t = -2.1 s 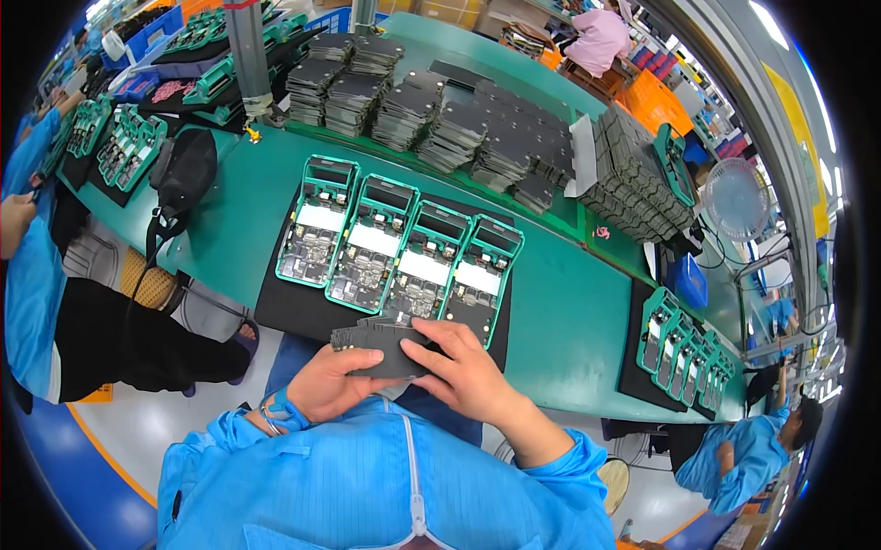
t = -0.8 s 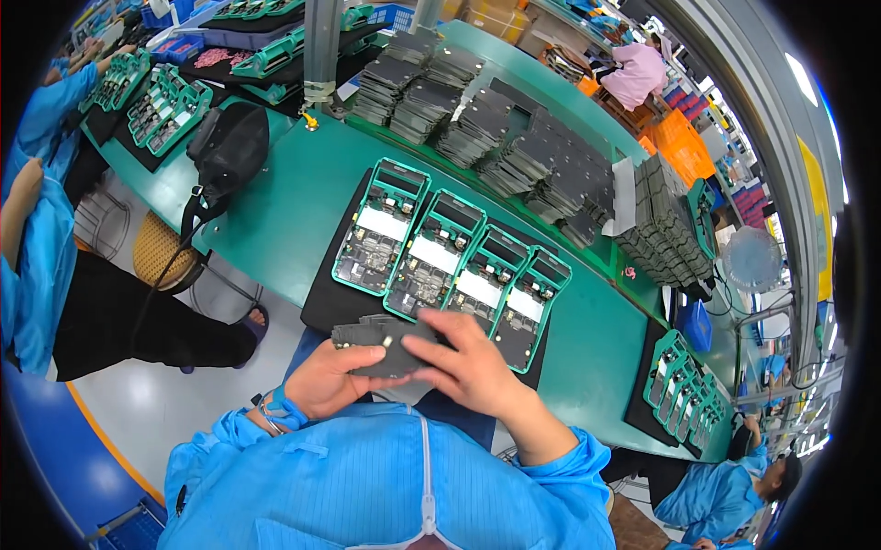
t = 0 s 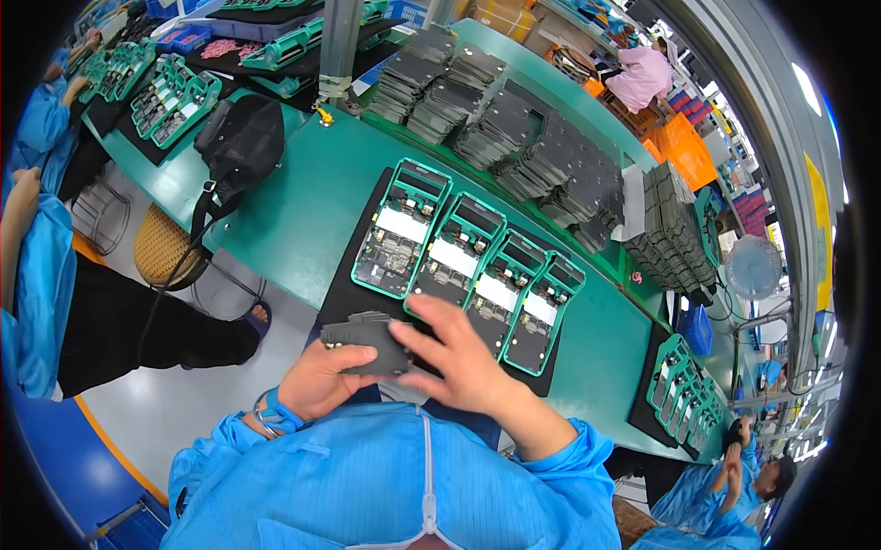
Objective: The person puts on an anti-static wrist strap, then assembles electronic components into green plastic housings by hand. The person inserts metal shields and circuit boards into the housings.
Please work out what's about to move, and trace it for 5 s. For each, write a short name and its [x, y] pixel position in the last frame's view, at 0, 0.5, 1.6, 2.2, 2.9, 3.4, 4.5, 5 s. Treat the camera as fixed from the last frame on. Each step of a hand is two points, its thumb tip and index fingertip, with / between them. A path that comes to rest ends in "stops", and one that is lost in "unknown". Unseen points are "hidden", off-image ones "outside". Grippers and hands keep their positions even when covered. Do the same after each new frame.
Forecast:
stack of black shield plates: [366, 344] [314, 338] [312, 303] [328, 303] [453, 351] [499, 362] [294, 329] [201, 313]
black shield plate: [380, 345] [389, 261] [397, 240] stops
left hand: [369, 351]/[387, 323] [317, 339]/[339, 321] [306, 306]/[334, 281] [315, 304]/[344, 279] [455, 353]/[468, 332] [500, 366]/[509, 352] [292, 338]/[318, 314] [196, 321]/[213, 302]
right hand: [409, 374]/[399, 329] [398, 292]/[391, 261] [496, 364]/[460, 366] [503, 358]/[471, 386] [567, 398]/[544, 404] [579, 437]/[573, 427] [322, 269]/[320, 229] [197, 130]/[206, 137]

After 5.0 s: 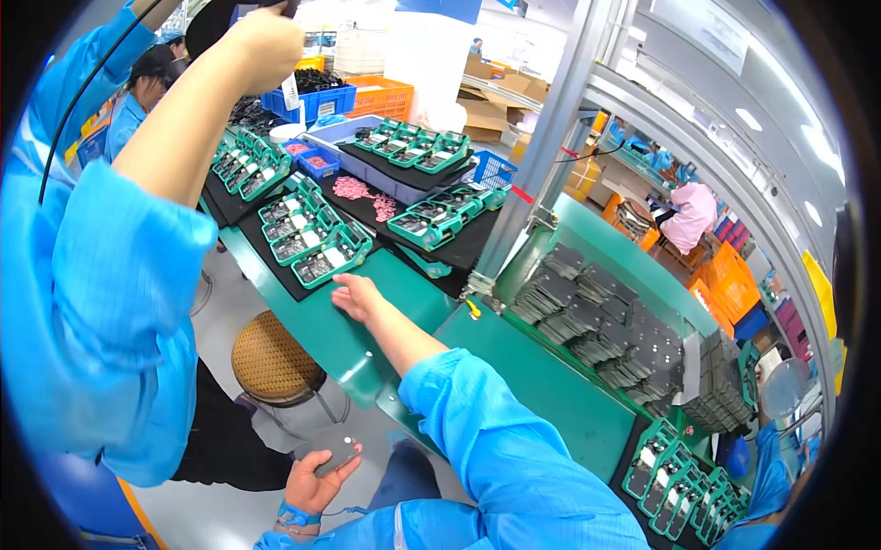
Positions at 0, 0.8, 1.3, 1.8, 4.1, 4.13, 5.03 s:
stack of black shield plates: [328, 451] [272, 396] [372, 450] [488, 497] [497, 522] [493, 519] [385, 441]
black mat with four green housings: [308, 236] [310, 265] [460, 406] [550, 445] stops
left hand: [323, 457]/[340, 444] [266, 401]/[278, 381] [365, 462]/[387, 438] [487, 506]/[502, 488] [498, 526]/[513, 516] [494, 525]/[508, 512] [380, 446]/[390, 425]
right hand: [329, 275]/[333, 281] [320, 296]/[320, 304] [525, 444]/[517, 439] [598, 487]/[601, 472] [584, 501]/[585, 486] [584, 501]/[587, 485] [672, 441]/[673, 434]

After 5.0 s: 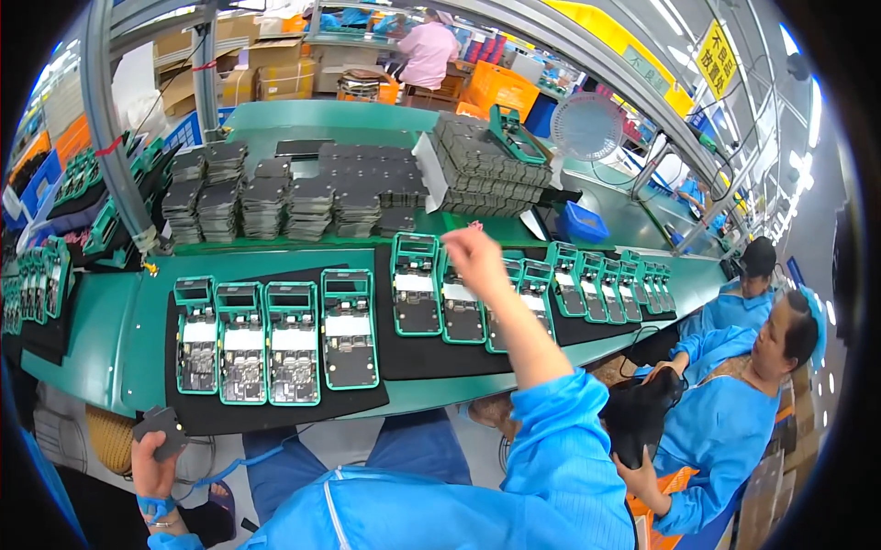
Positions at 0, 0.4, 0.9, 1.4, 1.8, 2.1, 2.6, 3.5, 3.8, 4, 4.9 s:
stack of black shield plates: [161, 432] [161, 457] [152, 412] [145, 390] [155, 413] [162, 430] [167, 430] [169, 425] [171, 429] [159, 429] [117, 413]
black mat with four green housings: [270, 346] [270, 346] [263, 345] [255, 326] [247, 368] stops
pinch of small pink parts: hidden hidden hidden hidden hidden hidden [94, 243] [100, 242] [80, 230] [69, 235] [458, 226]
left hand: [157, 440]/[158, 415] [157, 466]/[157, 449] [152, 413]/[153, 392] [146, 393]/[147, 376] [159, 415]/[163, 396] [162, 434]/[170, 415] [157, 422]/[174, 419] [163, 428]/[179, 426] [170, 434]/[182, 418] [161, 434]/[171, 416] [118, 421]/[122, 399]
right hand: [450, 251]/[446, 243] [461, 219]/[459, 219] [377, 414]/[388, 397] [366, 386]/[382, 380] [113, 267]/[115, 255] [77, 242]/[80, 241] [97, 258]/[99, 256] [95, 242]/[96, 241] [73, 221]/[74, 220] [64, 222]/[66, 221] [455, 213]/[456, 214]

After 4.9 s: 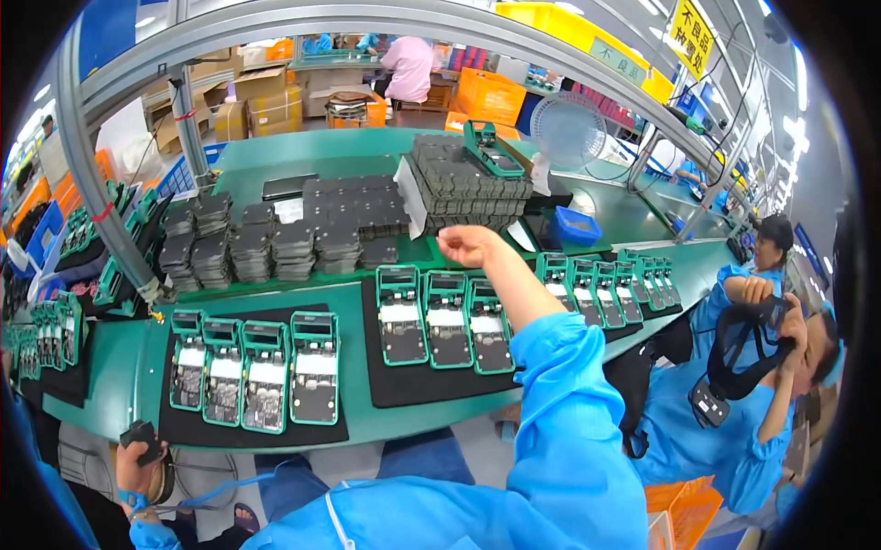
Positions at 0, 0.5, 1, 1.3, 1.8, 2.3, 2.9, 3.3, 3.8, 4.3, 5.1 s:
stack of black shield plates: [140, 443] [163, 479] [178, 487] [173, 469] [217, 526] [239, 542] [244, 530] [263, 534] [266, 534] [263, 533] [237, 524]
pinch of small pink parts: [442, 245] [423, 257] [429, 248] [428, 246] hidden hidden hidden hidden hidden hidden hidden
left hand: [141, 449]/[144, 430] [163, 490]/[167, 467] [175, 492]/[181, 474] [169, 473]/[174, 454] [217, 532]/[215, 509] [242, 549]/[241, 525] [246, 540]/[250, 515] [267, 546]/[269, 524] [271, 546]/[271, 525] [270, 546]/[270, 525] [239, 536]/[240, 511]
right hand: [438, 233]/[439, 234] [416, 253]/[416, 251] [425, 245]/[427, 246] [428, 245]/[431, 244] [418, 235]/[419, 235] [328, 408]/[328, 404] [333, 400]/[331, 397] [333, 396]/[330, 392] [334, 395]/[330, 391] [342, 403]/[330, 393] [340, 407]/[325, 395]

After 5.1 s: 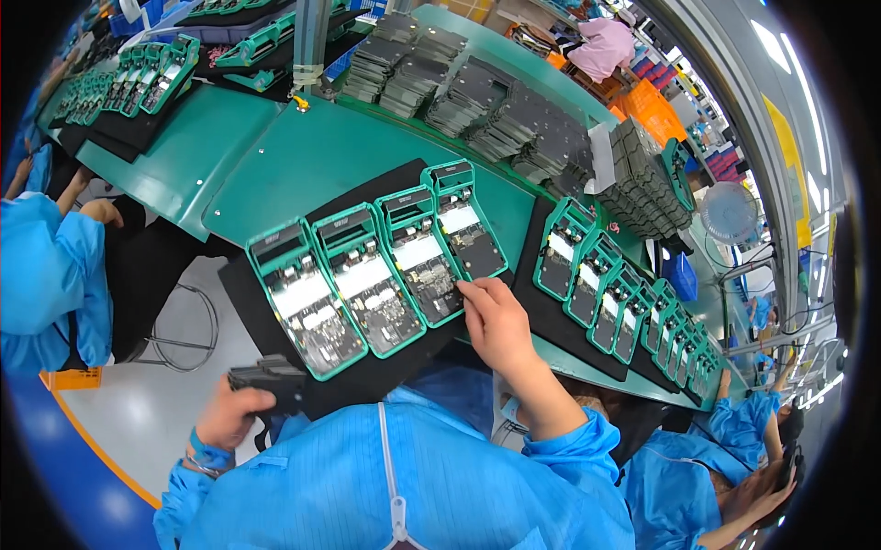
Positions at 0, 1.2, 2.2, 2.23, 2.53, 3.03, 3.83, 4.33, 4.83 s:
stack of black shield plates: [268, 385] [327, 335] [393, 351] [396, 351] [375, 355] [382, 363] [359, 361] [348, 347] [343, 342]
black shield plate: hidden hidden hidden hidden [423, 357] [483, 267] [409, 264] stops
left hand: [265, 403]/[279, 369] [336, 340]/[352, 314] [398, 355]/[412, 335] [399, 356]/[412, 335] [385, 357]/[402, 340] [385, 369]/[403, 350] [362, 365]/[376, 346] [346, 349]/[360, 326] [341, 340]/[359, 326]
right hand: [469, 308]/[464, 288] [419, 354]/[422, 311] [424, 382]/[419, 343] [426, 383]/[421, 344] [440, 366]/[434, 336] [483, 295]/[483, 268] [418, 296]/[405, 269] stops

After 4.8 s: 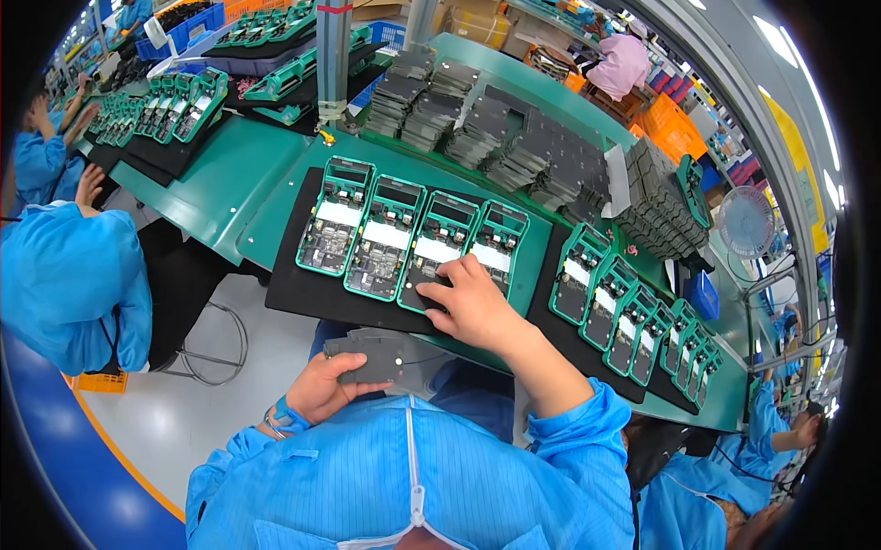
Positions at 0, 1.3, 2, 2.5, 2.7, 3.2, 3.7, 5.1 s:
stack of black shield plates: [365, 359] [352, 345] [347, 355] [330, 324] [344, 314] [350, 337] [348, 354] [317, 335]
black shield plate: hidden hidden hidden hidden hidden hidden [365, 352] [372, 268]
left hand: [363, 356]/[381, 345] [349, 346]/[367, 332] [342, 355]/[358, 340] [313, 319]/[335, 325] [331, 308]/[350, 325] [324, 336]/[346, 319] [347, 355]/[362, 337] [316, 341]/[330, 320]
right hand: [435, 315]/[424, 288] [399, 290]/[418, 292] [432, 320]/[423, 291] [378, 332]/[396, 286] [375, 326]/[392, 282] [402, 326]/[408, 295] [385, 383]/[372, 349] [363, 345]/[351, 298]

